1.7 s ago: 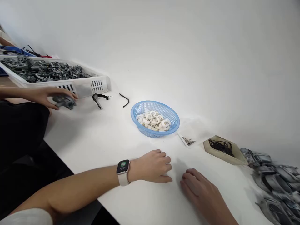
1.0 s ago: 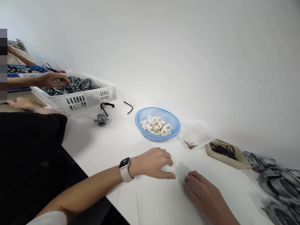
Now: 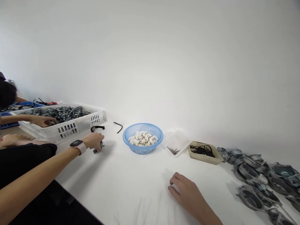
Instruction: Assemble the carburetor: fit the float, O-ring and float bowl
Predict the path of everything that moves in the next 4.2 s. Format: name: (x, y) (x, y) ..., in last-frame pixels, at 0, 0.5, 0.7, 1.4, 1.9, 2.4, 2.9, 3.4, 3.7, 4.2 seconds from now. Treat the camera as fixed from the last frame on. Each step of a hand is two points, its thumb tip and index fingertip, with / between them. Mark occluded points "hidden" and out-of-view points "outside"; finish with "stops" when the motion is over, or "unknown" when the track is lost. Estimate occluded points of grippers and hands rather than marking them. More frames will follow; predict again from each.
grey metal carburetor body: (98, 146) (168, 172) (171, 174) (168, 179) (169, 183) stops
white plastic float: hidden hidden hidden hidden hidden hidden (153, 139) (147, 138) (151, 138) (164, 159)
left hand: (108, 146)/(107, 142) (168, 179)/(169, 164) (171, 180)/(171, 164) (170, 200)/(167, 172) (172, 203)/(170, 175) (172, 198)/(171, 178) (171, 196)/(168, 180) (171, 194)/(170, 179) stops
right hand: (173, 184)/(172, 188) (169, 179)/(170, 165) (169, 177)/(173, 169) (170, 187)/(169, 173) (172, 170)/(183, 181) (148, 140)/(149, 140) (152, 141)/(155, 138) (149, 137)/(151, 140) (151, 135)/(152, 138) (163, 154)/(163, 155)

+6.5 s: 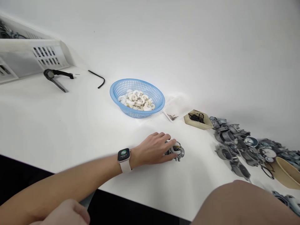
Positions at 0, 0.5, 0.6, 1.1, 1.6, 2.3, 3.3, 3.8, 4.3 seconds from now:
thin metal float pin: hidden hidden hidden hidden hidden hidden (178, 128) (183, 143) (185, 141)

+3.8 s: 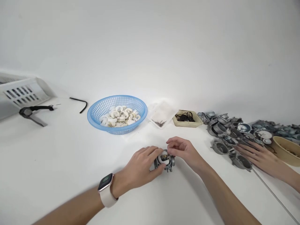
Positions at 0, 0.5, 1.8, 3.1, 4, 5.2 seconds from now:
right hand: (167, 149)/(166, 144) (171, 148)/(169, 144) (175, 147)/(167, 145) (173, 160)/(168, 149) (170, 161)/(166, 150) (170, 153)/(171, 156)

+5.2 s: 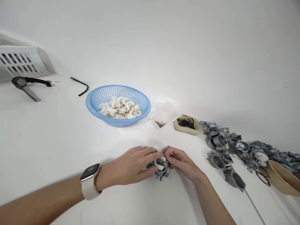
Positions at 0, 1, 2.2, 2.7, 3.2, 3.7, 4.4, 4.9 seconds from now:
white plastic float: (161, 163) (159, 165) (158, 168) (159, 168) (159, 171) (159, 171) (157, 167) (158, 169)
thin metal float pin: (166, 158) (167, 159) hidden hidden hidden hidden (173, 154) hidden
left hand: (158, 168)/(166, 156) (156, 168)/(168, 160) (166, 185)/(157, 161) (166, 186)/(158, 161) (166, 190)/(159, 163) (166, 189)/(158, 165) (163, 185)/(159, 161) unknown
right hand: (168, 157)/(168, 161) (169, 162)/(168, 163) (165, 157)/(164, 162) (165, 157)/(167, 163) (166, 160)/(165, 164) (166, 160)/(167, 167) (173, 147)/(173, 154) (118, 171)/(115, 180)

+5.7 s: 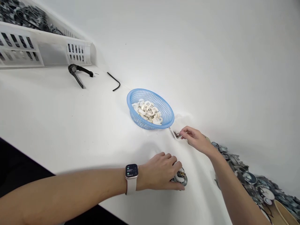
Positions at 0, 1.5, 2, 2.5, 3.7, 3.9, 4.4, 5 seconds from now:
white plastic float: (180, 177) hidden hidden (180, 175) (180, 174) (180, 173) (185, 173) (186, 173)
thin metal float pin: hidden (144, 167) (143, 165) hidden hidden (188, 166) (189, 168) (190, 167)
right hand: (181, 131)/(182, 136) (145, 161)/(144, 165) (142, 157)/(140, 162) (163, 147)/(161, 151) (186, 143)/(185, 142) (190, 164)/(189, 161) (191, 167)/(189, 166) (193, 166)/(187, 167)

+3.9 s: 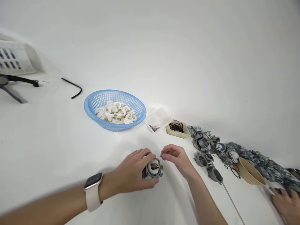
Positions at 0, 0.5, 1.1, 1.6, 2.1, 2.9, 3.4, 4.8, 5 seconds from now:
white plastic float: (153, 167) (157, 165) (158, 165) (158, 165) (158, 164) (158, 165) (157, 164) (151, 145) (151, 145)
thin metal float pin: (161, 157) (162, 158) (163, 158) hidden hidden (172, 157) (176, 153) (165, 162) (166, 162)
left hand: (155, 178)/(157, 162) (157, 170)/(160, 161) (158, 171)/(160, 162) (159, 171)/(160, 161) (158, 171)/(159, 162) (158, 169)/(163, 162) (156, 169)/(161, 158) (153, 176)/(160, 156) (155, 179)/(161, 159)
right hand: (162, 154)/(162, 152) (162, 158)/(162, 157) (165, 156)/(160, 158) (163, 171)/(161, 158) (164, 171)/(162, 159) (174, 155)/(170, 158) (181, 152)/(178, 157) (167, 162)/(165, 164) (168, 162)/(165, 164)

